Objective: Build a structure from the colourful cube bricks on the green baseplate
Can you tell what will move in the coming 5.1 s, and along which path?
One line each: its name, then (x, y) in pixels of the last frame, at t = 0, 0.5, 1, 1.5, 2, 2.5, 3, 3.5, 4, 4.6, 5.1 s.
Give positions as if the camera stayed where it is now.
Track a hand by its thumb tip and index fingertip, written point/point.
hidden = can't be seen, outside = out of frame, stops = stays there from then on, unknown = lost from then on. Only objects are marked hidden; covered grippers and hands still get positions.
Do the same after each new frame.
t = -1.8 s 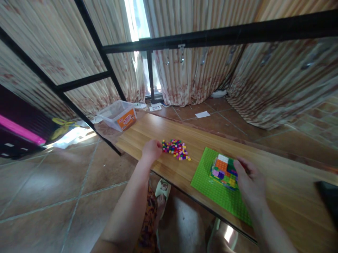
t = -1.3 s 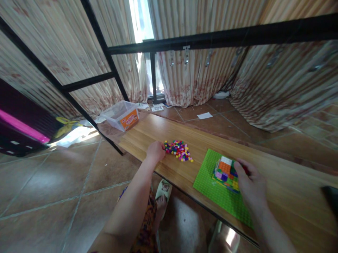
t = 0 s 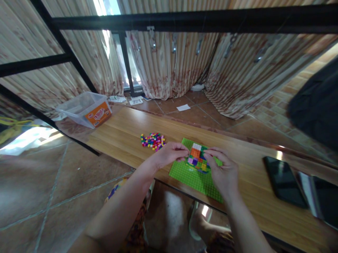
small green cube brick: (202, 153) (191, 157) hidden hidden hidden hidden hidden hidden hidden hidden hidden
small green cube brick: hidden hidden hidden hidden hidden hidden hidden hidden hidden (168, 143) (195, 167)
left hand: (191, 154)/(190, 157) (191, 160)/(190, 161) (190, 159)/(191, 163) (192, 158)/(193, 162) (194, 159)/(193, 162) (193, 153)/(193, 159) (186, 151)/(187, 155) (159, 149)/(161, 149) (158, 150)/(161, 150) (168, 145)/(168, 146) (196, 170)/(194, 174)
right hand: (205, 155)/(202, 154) (196, 158)/(194, 156) (195, 158)/(196, 154) (197, 157)/(197, 156) (196, 156)/(197, 157) (213, 151)/(212, 146) (210, 151)/(211, 145) (210, 150)/(211, 145) (210, 150)/(210, 145) (221, 148)/(218, 144) (199, 172)/(191, 165)

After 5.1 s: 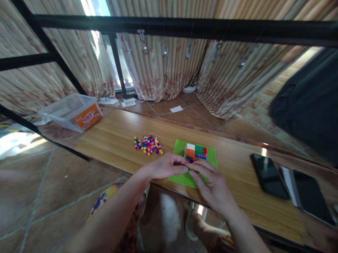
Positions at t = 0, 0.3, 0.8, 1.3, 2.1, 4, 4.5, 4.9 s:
small green cube brick: (189, 168) (191, 170) (196, 164) (192, 159) (190, 158) hidden hidden hidden
left hand: (190, 171)/(188, 175) (195, 172)/(190, 177) (191, 163)/(188, 169) (186, 156)/(186, 161) (189, 152)/(187, 160) (140, 148)/(145, 145) (145, 149)/(148, 149) (147, 145)/(149, 147)
right hand: (193, 173)/(185, 166) (193, 174)/(188, 172) (198, 169)/(195, 168) (194, 159)/(194, 158) (194, 159)/(194, 159) unknown

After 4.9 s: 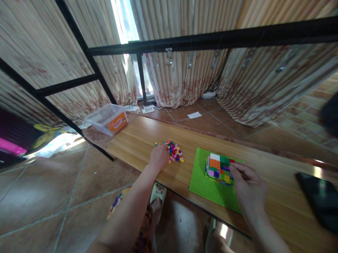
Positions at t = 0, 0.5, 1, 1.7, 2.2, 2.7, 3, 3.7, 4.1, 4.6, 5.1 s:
small green cube brick: hidden (206, 161) (215, 172) (229, 168) (230, 168) (222, 170) (217, 170) (216, 169) (216, 168) hidden hidden
left hand: (167, 151)/(169, 153) (208, 162)/(206, 160) (222, 174)/(217, 169) (201, 161)/(202, 165) (207, 167)/(207, 170) (207, 168)/(209, 171) stops

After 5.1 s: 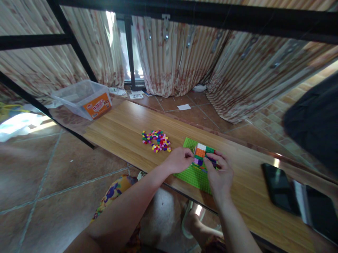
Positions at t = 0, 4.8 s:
left hand: (192, 159)/(194, 162) (139, 139)/(144, 135)

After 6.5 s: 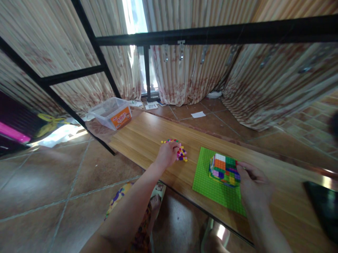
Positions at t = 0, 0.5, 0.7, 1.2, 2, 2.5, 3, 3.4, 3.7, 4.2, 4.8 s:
small purple cube brick: (180, 147) (196, 156) (201, 161) (191, 159) (180, 157) hidden hidden hidden hidden hidden hidden
small yellow cube brick: hidden hidden hidden hidden hidden (162, 143) (164, 145) (165, 145) (180, 151) (201, 162) (228, 164)
left hand: (178, 148)/(181, 153) (199, 160)/(197, 155) (207, 166)/(202, 156) (185, 159)/(186, 152) (162, 152)/(167, 153) (159, 146)/(164, 143) (162, 147)/(167, 146) (163, 146)/(167, 147) (181, 152)/(183, 154) (202, 164)/(201, 163) (209, 163)/(212, 160)
right hand: (237, 165)/(237, 163) (228, 164)/(226, 160) (205, 163)/(202, 160) (193, 157)/(189, 160) (181, 156)/(179, 156) (183, 156)/(182, 157) (184, 159)/(183, 158) (186, 158)/(183, 158) (187, 157)/(185, 152) (202, 166)/(198, 161) (232, 164)/(230, 163)

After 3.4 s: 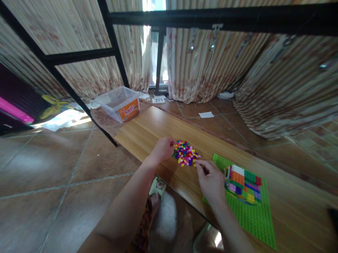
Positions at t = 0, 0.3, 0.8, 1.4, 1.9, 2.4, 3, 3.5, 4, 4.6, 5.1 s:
small yellow cube brick: (175, 145) (194, 157) (219, 173) (246, 178) (243, 176) hidden hidden hidden hidden hidden hidden
small green cube brick: hidden hidden hidden hidden hidden hidden hidden (172, 153) (179, 152) (236, 184) (239, 183)
left hand: (172, 147)/(177, 148) (196, 158)/(196, 160) (220, 177)/(218, 174) (225, 174)/(229, 171) (227, 177)/(231, 177) (223, 172)/(226, 172) (219, 168)/(221, 168) (169, 156)/(172, 155) (180, 154)/(181, 156) (241, 189)/(232, 180) (229, 179)/(227, 180)
right hand: (198, 164)/(195, 163) (202, 164)/(198, 158) (220, 178)/(215, 171) (252, 179)/(249, 177) (245, 177)/(246, 173) (246, 175)/(249, 169) (246, 174)/(248, 169) (263, 175)/(262, 173) (272, 177)/(269, 173) (237, 189)/(233, 182) (244, 186)/(241, 182)

